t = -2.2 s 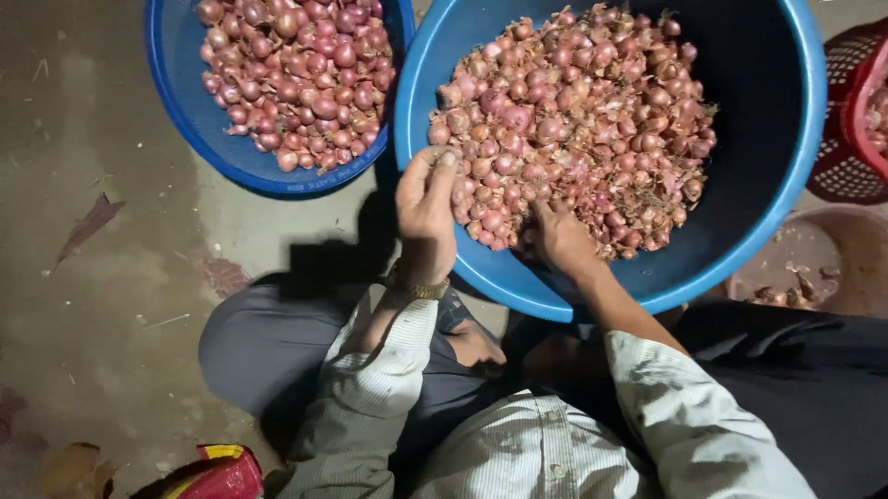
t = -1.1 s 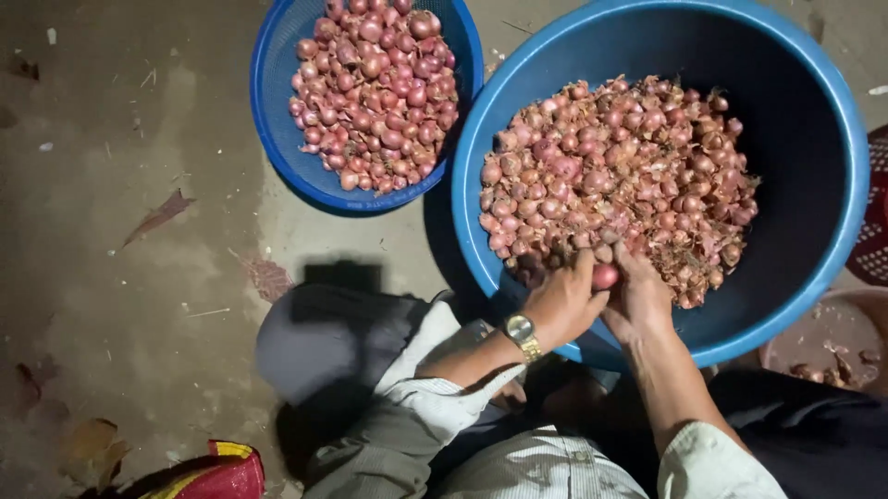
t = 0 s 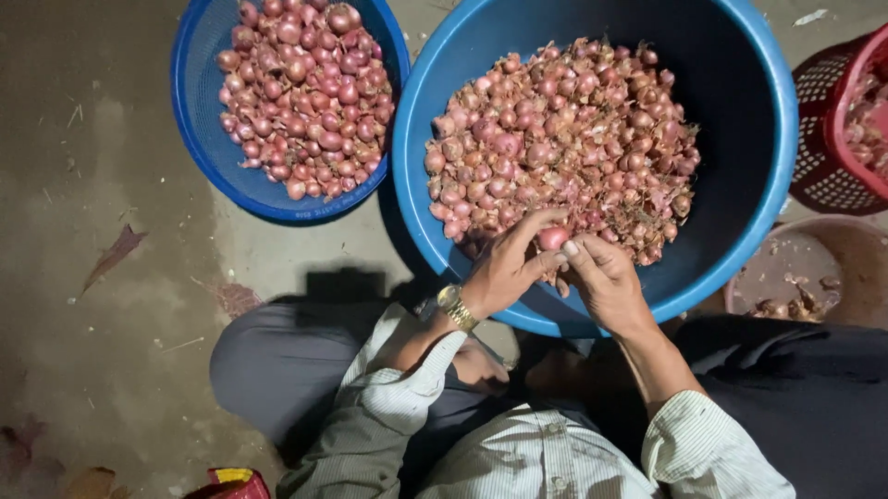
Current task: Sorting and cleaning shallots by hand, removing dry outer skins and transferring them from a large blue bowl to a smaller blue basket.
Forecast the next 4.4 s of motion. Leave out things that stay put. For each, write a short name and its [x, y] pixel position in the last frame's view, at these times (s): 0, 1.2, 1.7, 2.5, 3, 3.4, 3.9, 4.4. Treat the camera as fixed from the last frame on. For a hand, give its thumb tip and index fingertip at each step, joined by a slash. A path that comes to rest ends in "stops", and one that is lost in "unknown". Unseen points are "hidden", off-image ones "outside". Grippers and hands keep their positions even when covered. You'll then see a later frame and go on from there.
pale pink shallot: hidden [482, 238] [516, 237] [526, 224] [530, 233] [532, 236] [281, 113] hidden
left hand: [565, 255]/[568, 218] [464, 177]/[474, 187] [509, 233]/[516, 199] [535, 241]/[518, 224] [538, 250]/[526, 234] [541, 241]/[540, 214] [240, 89]/[246, 97] [503, 236]/[492, 210]
right hand: [570, 241]/[559, 265] [476, 250]/[495, 234] [528, 209]/[517, 205] [544, 212]/[524, 214] [541, 212]/[540, 234] [546, 208]/[545, 228] [556, 242]/[552, 248] [521, 246]/[519, 241]

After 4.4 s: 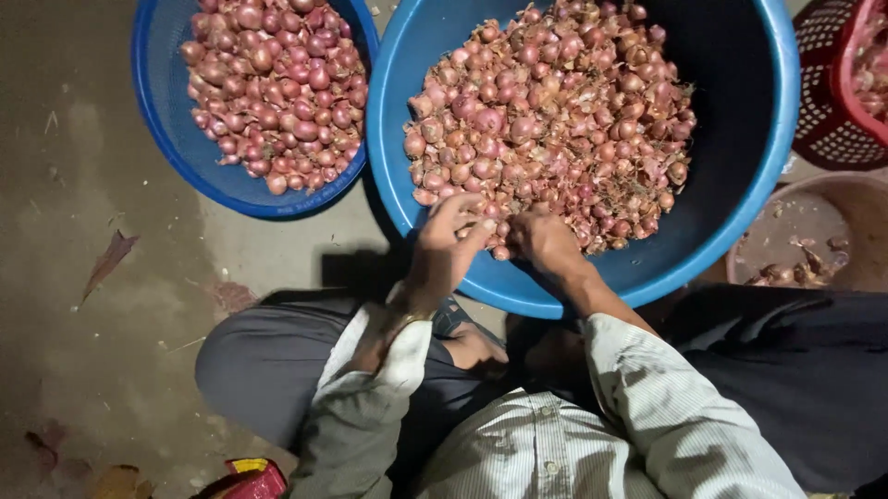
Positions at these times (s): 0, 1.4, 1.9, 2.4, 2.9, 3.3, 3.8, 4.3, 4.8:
left hand: [497, 224]/[485, 196] [512, 209]/[503, 217] [479, 186]/[482, 208] [420, 135]/[379, 109] [537, 202]/[539, 191] [554, 210]/[564, 212] [564, 219]/[570, 194] [529, 200]/[537, 195] [557, 213]/[570, 183]
right hand: [520, 228]/[518, 223] [543, 191]/[551, 175] [523, 174]/[514, 167] [537, 159]/[529, 169] [551, 213]/[545, 236] [571, 214]/[569, 249] [567, 216]/[548, 218] [569, 215]/[546, 230] [579, 204]/[564, 209]

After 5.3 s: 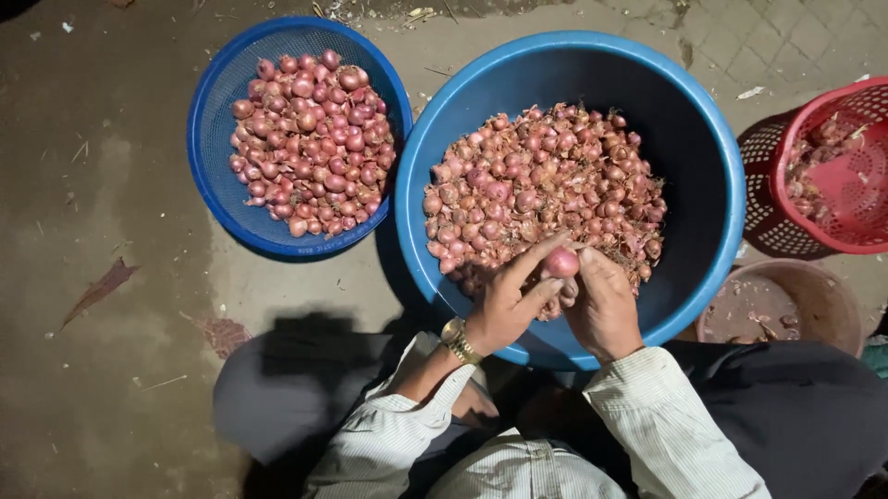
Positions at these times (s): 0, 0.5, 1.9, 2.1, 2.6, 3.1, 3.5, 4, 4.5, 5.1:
large round pink shallot: [561, 262] [532, 279] [517, 304] [511, 297] hidden hidden hidden hidden hidden hidden
left hand: [565, 287]/[569, 238] [546, 295]/[546, 261] [533, 314]/[527, 271] [523, 310]/[527, 273] [360, 191]/[372, 185] [499, 296]/[491, 270] [508, 277]/[496, 275] [528, 243]/[535, 245] [538, 288]/[539, 265] [526, 278]/[534, 264]
right hand: [586, 249]/[562, 252] [557, 262]/[533, 260] [543, 271]/[531, 292] [538, 276]/[551, 251] [648, 249]/[662, 233] [632, 246]/[639, 236] [618, 246]/[621, 238] [534, 277]/[526, 258] [542, 266]/[536, 278] [560, 253]/[564, 246]

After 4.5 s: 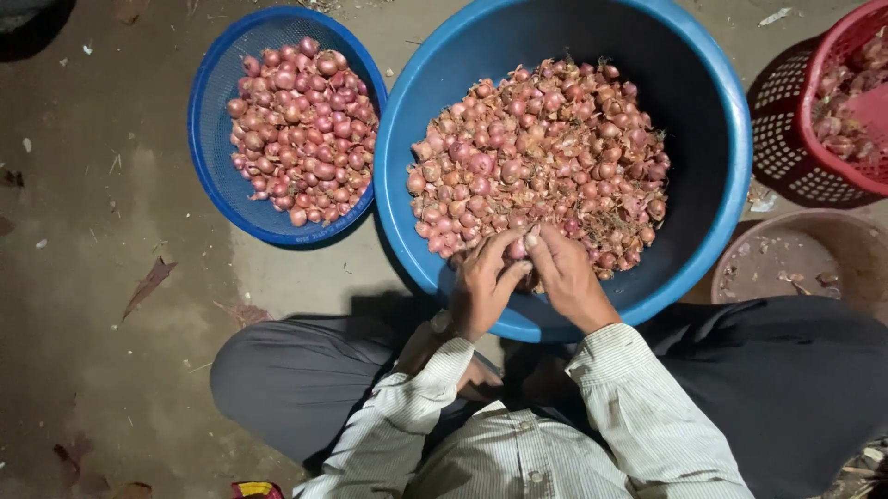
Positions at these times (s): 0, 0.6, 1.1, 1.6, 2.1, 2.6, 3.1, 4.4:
small purple-red shallot: [518, 248] [504, 249] [526, 255] [529, 256] [523, 254] [523, 264] [516, 275] [498, 233]
left hand: [527, 262]/[526, 239] [512, 253]/[520, 238] [540, 263]/[540, 239] [536, 271]/[538, 233] [531, 264]/[535, 233] [532, 267]/[540, 255] [517, 256]/[528, 265] [500, 236]/[502, 221]
right hand: [523, 240]/[521, 252] [548, 224]/[552, 216] [525, 267]/[528, 265] [535, 244]/[529, 262] [538, 241]/[526, 267] [531, 248]/[535, 293] [525, 254]/[530, 277] [536, 242]/[524, 245]

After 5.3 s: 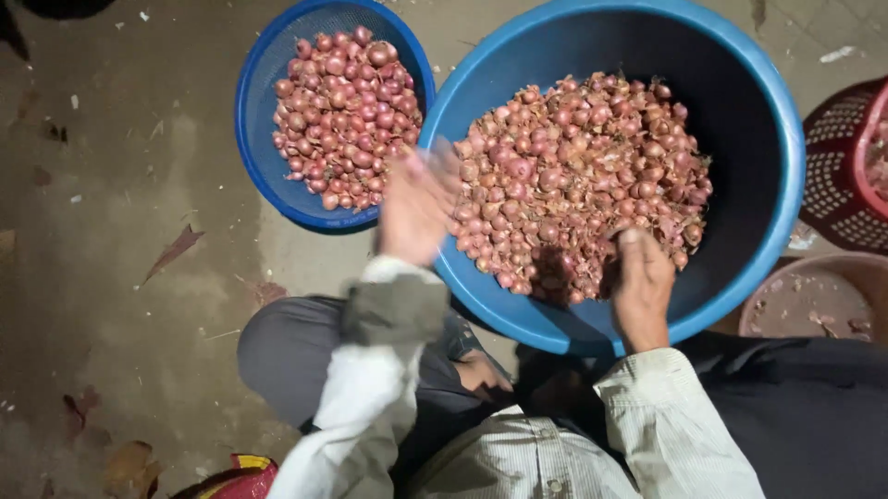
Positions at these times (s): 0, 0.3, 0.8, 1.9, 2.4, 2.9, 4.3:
papery pale shallot: hidden hidden hidden [565, 260] [558, 272] [549, 266] [505, 256]
left hand: [388, 153]/[426, 145] [502, 208]/[500, 197] [550, 222]/[552, 211] [580, 268]/[576, 236] [570, 283]/[565, 236] [562, 276]/[555, 257] [506, 227]/[513, 237]
right hand: [628, 236]/[608, 251] [695, 219]/[665, 238] [671, 222]/[673, 219] [587, 237]/[573, 256] [575, 241]/[568, 268] [574, 243]/[563, 268] [581, 247]/[584, 239]

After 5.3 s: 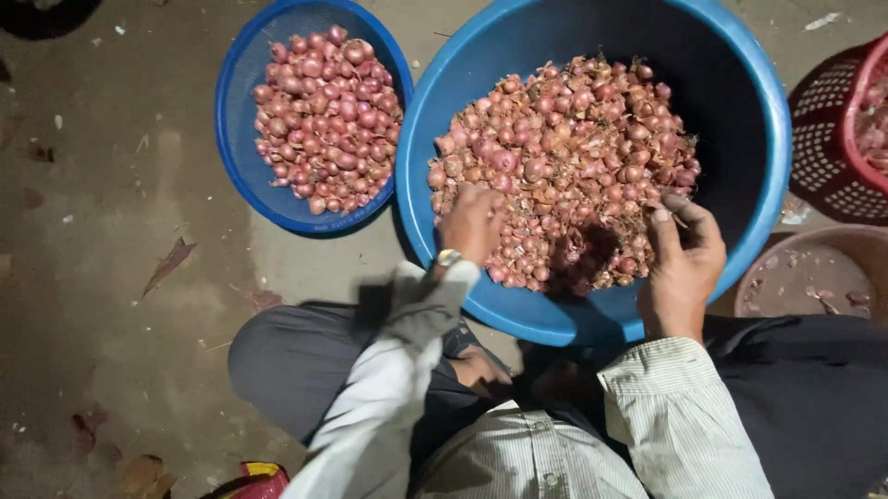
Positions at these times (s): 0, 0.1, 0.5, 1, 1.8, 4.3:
plump pink shallot: [505, 161] [505, 161] [514, 157] [552, 231] [532, 249] hidden
left hand: [496, 211]/[497, 196] [508, 212]/[513, 194] [517, 185]/[515, 169] [542, 211]/[546, 215] [516, 221]/[545, 247] [563, 169]/[566, 148]
right hand: [661, 213]/[669, 200] [657, 213]/[664, 203] [635, 210]/[639, 205] [539, 250]/[554, 204] [586, 229]/[616, 206] [692, 330]/[676, 352]

